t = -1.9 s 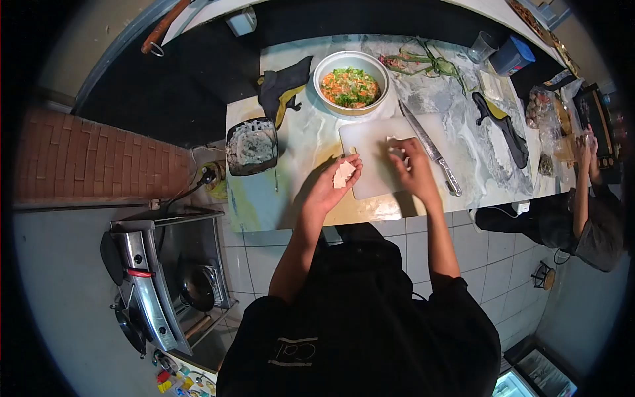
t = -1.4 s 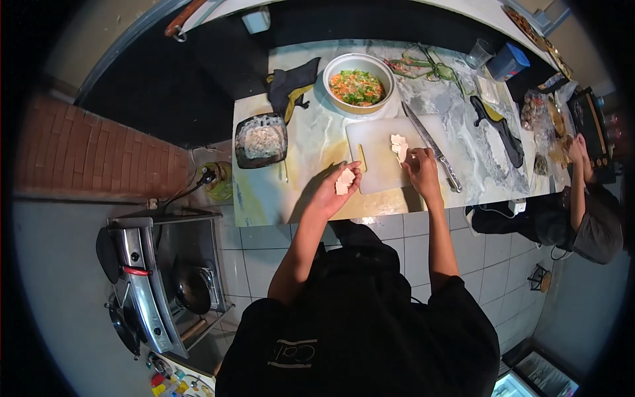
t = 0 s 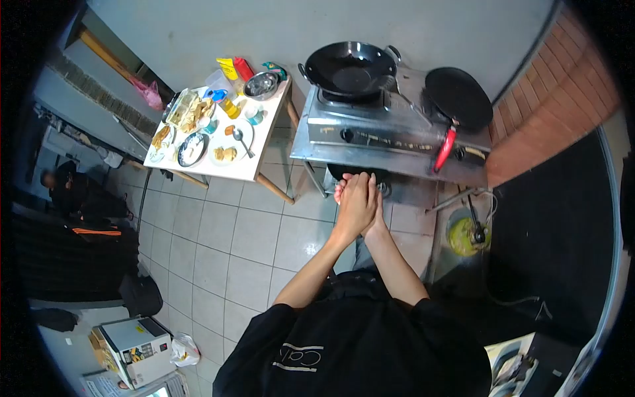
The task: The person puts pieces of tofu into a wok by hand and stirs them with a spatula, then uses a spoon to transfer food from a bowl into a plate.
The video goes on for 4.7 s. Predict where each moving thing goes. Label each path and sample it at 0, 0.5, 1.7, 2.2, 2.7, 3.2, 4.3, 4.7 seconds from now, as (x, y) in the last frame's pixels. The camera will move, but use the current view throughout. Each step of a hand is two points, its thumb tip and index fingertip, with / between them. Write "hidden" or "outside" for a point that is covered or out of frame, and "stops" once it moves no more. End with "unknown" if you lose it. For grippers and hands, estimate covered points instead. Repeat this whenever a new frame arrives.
bunch of white tofu cubes: (357, 194) (359, 60) (353, 68) (353, 74) (351, 72) stops
black slotted spatula: (407, 100) (407, 100) (407, 100) (407, 100) (407, 100) (407, 100) (406, 106) (409, 117)
left hand: (374, 175)/(368, 184) (373, 50)/(370, 51) (291, 54)/(299, 57) (288, 55)/(296, 59) (288, 56)/(295, 58) (287, 56)/(294, 59) (298, 66)/(294, 69) (300, 71)/(295, 77)
right hand: (369, 173)/(347, 173) (350, 66)/(351, 64) (357, 76)/(355, 73) (367, 72)/(361, 71) (358, 69)/(357, 67) (361, 67)/(355, 66) (415, 95)/(415, 92) (423, 124)/(420, 112)

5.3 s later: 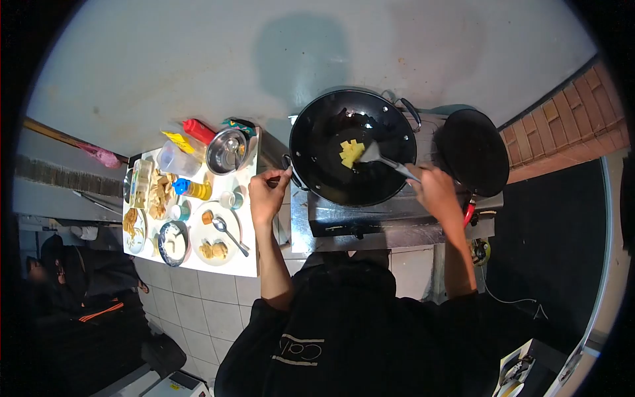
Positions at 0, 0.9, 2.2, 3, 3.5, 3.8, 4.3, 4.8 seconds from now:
black slotted spatula: (387, 162) (385, 154) (379, 133) (390, 134) (389, 130) (388, 132) (390, 125) (396, 127)
right hand: (414, 179)/(410, 165) (407, 169)/(409, 158) (383, 108)/(389, 112) (398, 144)/(401, 135) (399, 150)/(400, 140) (401, 150)/(401, 137) (402, 145)/(403, 132) (399, 133)/(401, 126)

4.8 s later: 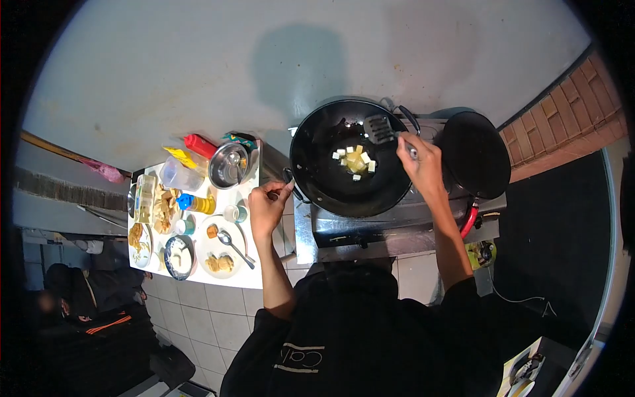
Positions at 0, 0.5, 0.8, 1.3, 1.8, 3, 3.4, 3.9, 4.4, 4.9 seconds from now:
black slotted spatula: (394, 136) (402, 146) (383, 150) (385, 148) (407, 136) (398, 133) (382, 135) (390, 138) (383, 143) (387, 144)
right hand: (397, 142)/(399, 134) (405, 142)/(408, 138) (393, 145)/(395, 143) (391, 146)/(393, 141) (423, 149)/(422, 140) (401, 123)/(402, 121) (389, 131)/(389, 128) (392, 131)/(394, 129) (389, 137)/(389, 134) (394, 137)/(394, 134)

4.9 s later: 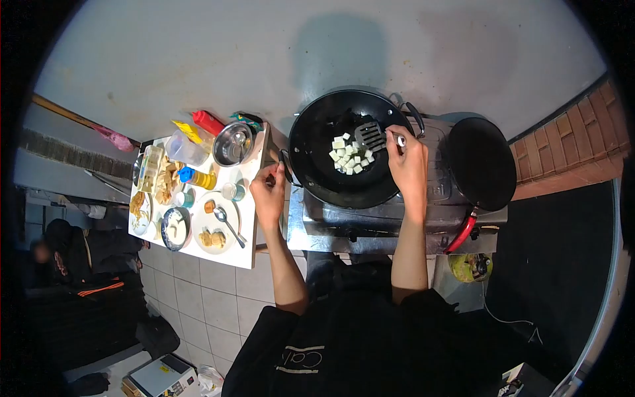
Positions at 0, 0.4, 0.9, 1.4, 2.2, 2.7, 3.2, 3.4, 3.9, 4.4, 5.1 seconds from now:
black slotted spatula: (384, 137) (402, 126) (392, 115) (380, 123) (391, 127) (381, 132) (370, 135) (389, 135) (386, 136) (372, 134) (389, 132)
right hand: (391, 131)/(392, 127) (410, 128)/(413, 122) (394, 102)/(401, 103) (378, 104)/(387, 110) (388, 109)/(393, 113) (379, 111)/(386, 115) (375, 114)/(382, 118) (386, 112)/(392, 116) (383, 111)/(390, 116) (380, 108)/(388, 116) (390, 105)/(398, 112)

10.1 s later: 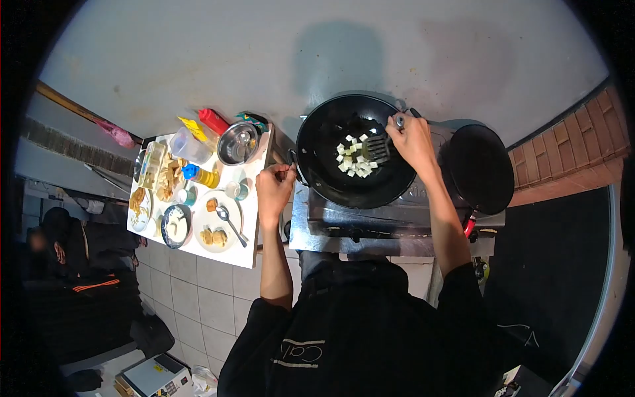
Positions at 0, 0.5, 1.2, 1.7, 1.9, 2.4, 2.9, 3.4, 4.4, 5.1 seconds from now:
black slotted spatula: (387, 139) (385, 137) (397, 136) (394, 138) (387, 134) (392, 132) (398, 132) (402, 135) (400, 144) (398, 139)
right hand: (391, 116)/(399, 123) (392, 112)/(401, 120) (400, 114)/(405, 120) (396, 115)/(401, 121) (394, 112)/(400, 119) (400, 110)/(407, 119) (404, 110)/(412, 121) (405, 113)/(411, 122) (407, 123)/(413, 133) (406, 122)/(410, 129)

